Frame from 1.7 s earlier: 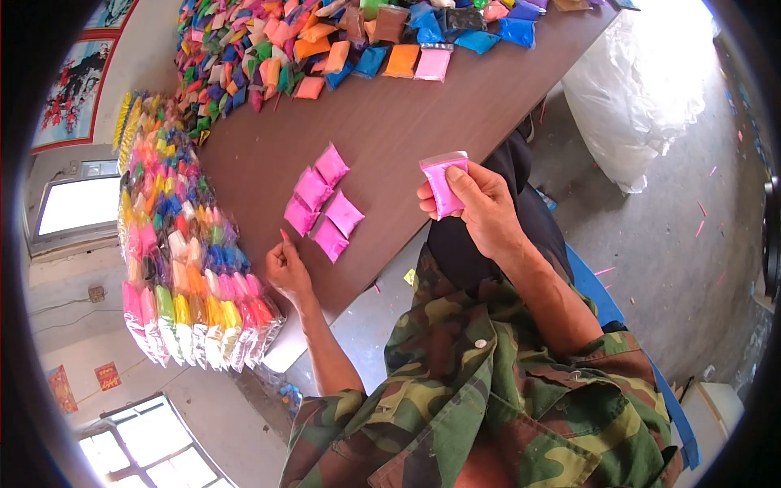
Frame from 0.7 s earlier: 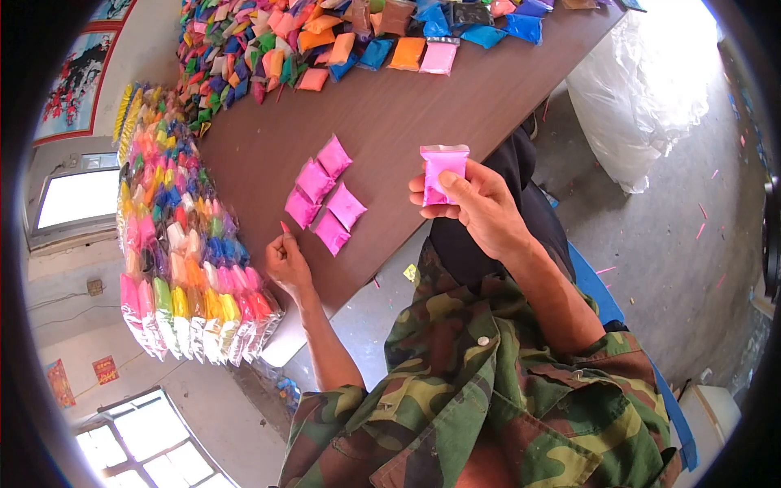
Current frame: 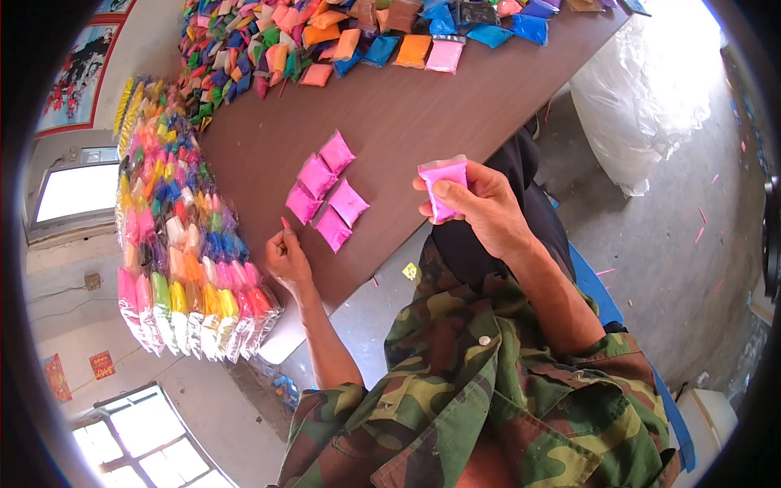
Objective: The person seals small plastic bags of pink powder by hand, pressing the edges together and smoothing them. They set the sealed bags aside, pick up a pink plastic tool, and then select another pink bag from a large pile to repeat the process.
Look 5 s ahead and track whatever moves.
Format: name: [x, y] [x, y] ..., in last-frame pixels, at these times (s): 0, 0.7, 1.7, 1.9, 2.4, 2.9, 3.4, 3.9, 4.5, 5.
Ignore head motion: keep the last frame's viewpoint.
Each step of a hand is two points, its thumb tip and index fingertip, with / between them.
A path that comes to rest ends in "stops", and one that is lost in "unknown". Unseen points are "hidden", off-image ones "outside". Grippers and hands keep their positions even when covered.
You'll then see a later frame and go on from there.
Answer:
small pink powder bag: [444, 187] [444, 206] [444, 212] [444, 212] [441, 207] [457, 204] [462, 200] [464, 211] [468, 206] [419, 154]
thin pink plastic tool: [286, 223] [348, 217] [403, 220] [405, 221] [417, 219] [406, 212] [418, 211] [431, 208] [431, 216] [435, 230]
left hand: [286, 230]/[287, 233] [356, 221]/[353, 209] [431, 213]/[419, 206] [437, 215]/[427, 206] [447, 218]/[439, 214] [418, 217]/[420, 206] [414, 216]/[417, 210] [421, 218]/[418, 210] [420, 224]/[421, 218] [425, 239]/[424, 236]
right hand: [438, 182]/[424, 174] [448, 198]/[424, 185] [449, 208]/[440, 198] [448, 209]/[442, 198] [451, 205]/[443, 194] [456, 192]/[448, 185] [458, 185]/[452, 183] [461, 197]/[456, 196] [465, 192]/[455, 191] [421, 152]/[417, 135]

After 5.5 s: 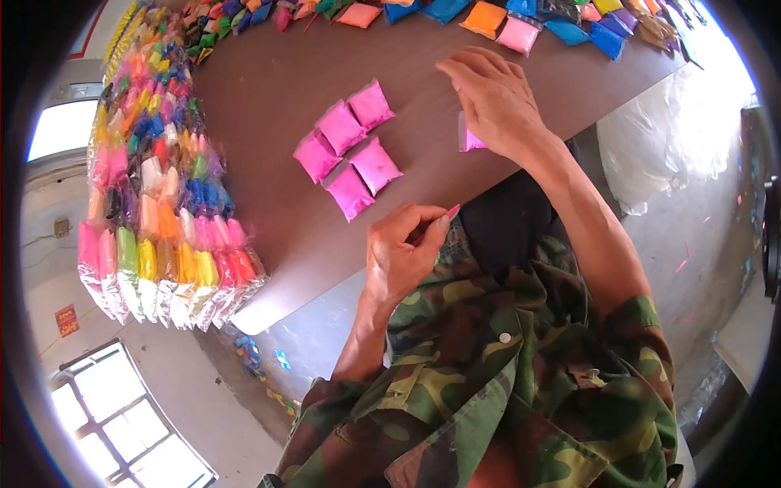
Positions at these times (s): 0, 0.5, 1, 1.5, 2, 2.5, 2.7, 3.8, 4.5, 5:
small pink powder bag: [471, 134] [471, 134] [471, 134] [471, 132] [481, 136] [496, 137] [492, 135] [491, 143] [494, 146] [501, 147]
thin pink plastic tool: [453, 212] [445, 198] [443, 196] [443, 194] [441, 196] [440, 195] [439, 194] [476, 147] [479, 143] [502, 126]
left hand: [441, 219]/[441, 212] [437, 207]/[437, 204] [436, 204]/[436, 199] [436, 203]/[434, 201] [435, 203]/[431, 196] [433, 203]/[431, 198] [433, 204]/[431, 197] [468, 149]/[459, 151] [471, 146]/[461, 150] [491, 126]/[487, 125]
right hand: [462, 84]/[445, 64] [465, 85]/[451, 69] [486, 145]/[476, 114] [484, 169]/[478, 128] [505, 179]/[494, 147] [509, 182]/[502, 144] [503, 181]/[494, 141] [500, 177]/[497, 157] stops

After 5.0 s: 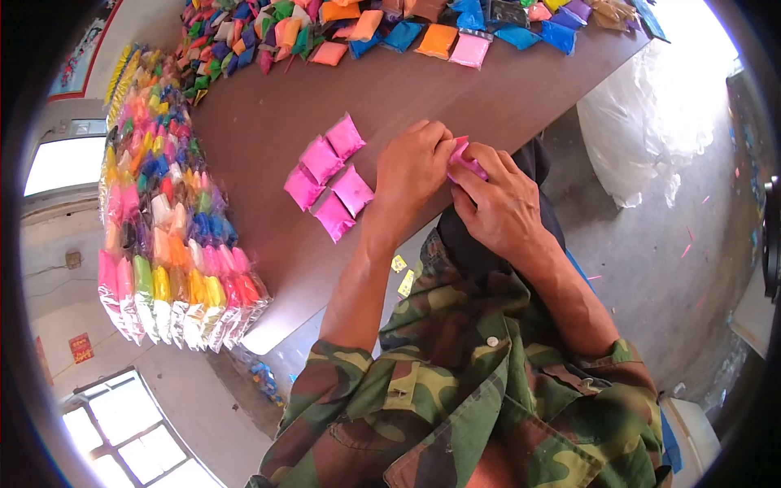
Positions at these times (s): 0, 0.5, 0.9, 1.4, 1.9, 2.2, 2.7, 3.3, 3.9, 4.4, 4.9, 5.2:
thin pink plastic tool: [460, 140] [458, 153] [472, 144] [451, 136] [446, 170] [436, 160] [439, 166] [441, 189] [436, 170] [434, 170] [416, 178] [413, 174]
left hand: [449, 142]/[446, 141] [452, 160]/[446, 160] [463, 145]/[458, 145] [445, 140]/[438, 141] [443, 171]/[436, 172] [431, 163]/[424, 167] [435, 177]/[427, 184] [436, 199]/[430, 204] [435, 176]/[429, 179] [432, 178]/[425, 182] [417, 186]/[410, 194] [412, 182]/[408, 181]
right hand: [462, 188]/[453, 165] [461, 190]/[464, 168] [462, 197]/[468, 173] [461, 198]/[467, 174] [468, 199]/[469, 176] [465, 195]/[466, 173] [472, 191]/[470, 172] [471, 184]/[467, 171] [465, 183]/[462, 169] [460, 180]/[462, 175] [457, 181]/[462, 170] [461, 176]/[465, 160]

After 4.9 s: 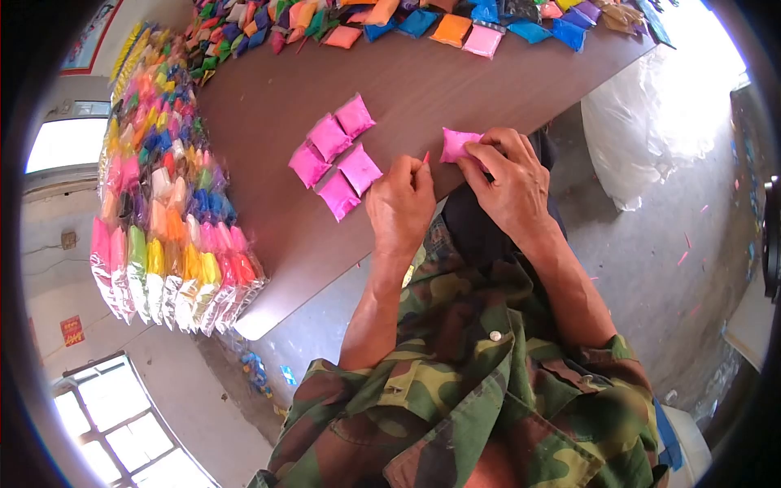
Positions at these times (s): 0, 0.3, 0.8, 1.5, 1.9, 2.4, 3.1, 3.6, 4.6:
small pink powder bag: [460, 145] [461, 143] [469, 167] [466, 165] [467, 166] [477, 167] [466, 165] [481, 143] [478, 136]
thin pink plastic tool: [426, 159] [423, 152] [466, 157] [440, 146] [436, 150] [474, 150] [453, 129] [444, 144] hidden
left hand: [426, 166]/[418, 174] [422, 160]/[418, 160] [455, 160]/[454, 160] [435, 151]/[430, 149] [430, 158]/[426, 157] [464, 158]/[460, 158] [443, 137]/[440, 138] [433, 153]/[431, 151] [463, 125]/[458, 125]
right hand: [467, 162]/[473, 151] [472, 157]/[477, 140] [476, 161]/[485, 154] [480, 157]/[487, 160] [482, 171]/[489, 157] [481, 172]/[490, 162] [479, 177]/[492, 168] [485, 169]/[482, 171] [481, 154]/[482, 139]

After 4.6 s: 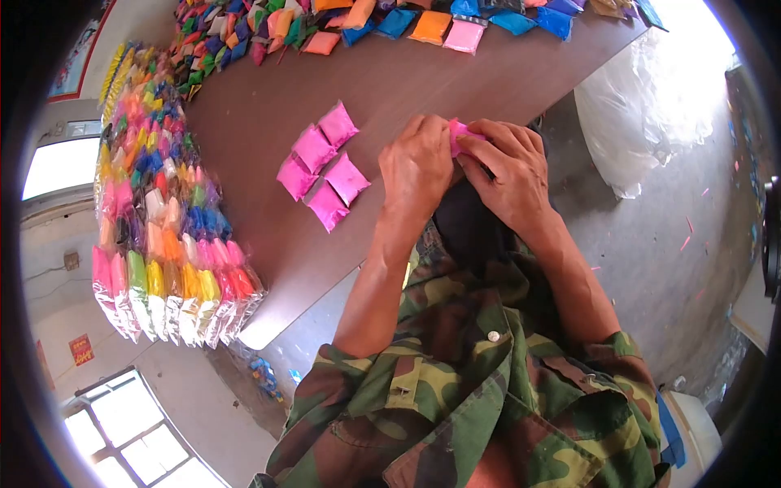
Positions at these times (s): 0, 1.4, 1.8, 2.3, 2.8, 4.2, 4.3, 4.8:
small pink powder bag: [463, 138] [458, 142] [455, 137] [333, 118] [329, 120] [335, 127] stops
thin pink plastic tool: hidden [439, 156] [375, 210] [298, 238] stops
left hand: [446, 128]/[441, 128] [434, 164]/[430, 166] [371, 218]/[369, 221] [300, 245]/[298, 245] [300, 244]/[298, 244] [299, 240]/[297, 238] stops
right hand: [467, 156]/[466, 141] [466, 159]/[463, 140] [465, 157]/[462, 131] [329, 131]/[329, 109] [328, 138]/[325, 121] outside outside outside

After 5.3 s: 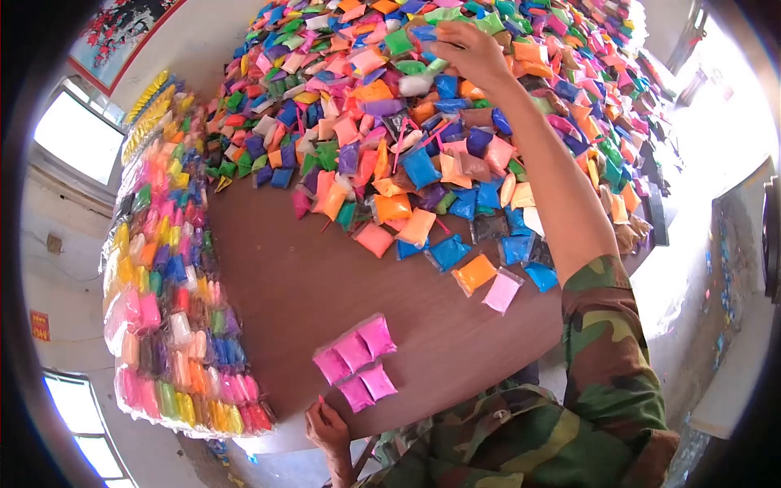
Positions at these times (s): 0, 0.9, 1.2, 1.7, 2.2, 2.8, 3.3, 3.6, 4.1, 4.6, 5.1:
small pink powder bag: hidden hidden hidden hidden hidden [585, 152] [585, 152] [585, 152] [585, 152] [524, 202] [400, 440]
handful of orange, red and yellow bags: hidden [553, 154] [553, 154] [553, 154] [571, 186] [488, 130] [412, 80] [419, 114] [419, 114] hidden hidden
right hand: [428, 45]/[437, 24] [501, 187]/[506, 165] [521, 196]/[527, 177] [540, 190]/[547, 177] [561, 225]/[598, 195] [474, 154]/[522, 109] [391, 106]/[435, 39] [414, 149]/[439, 83] [549, 135]/[557, 121] [547, 170]/[555, 154] [439, 376]/[436, 358]

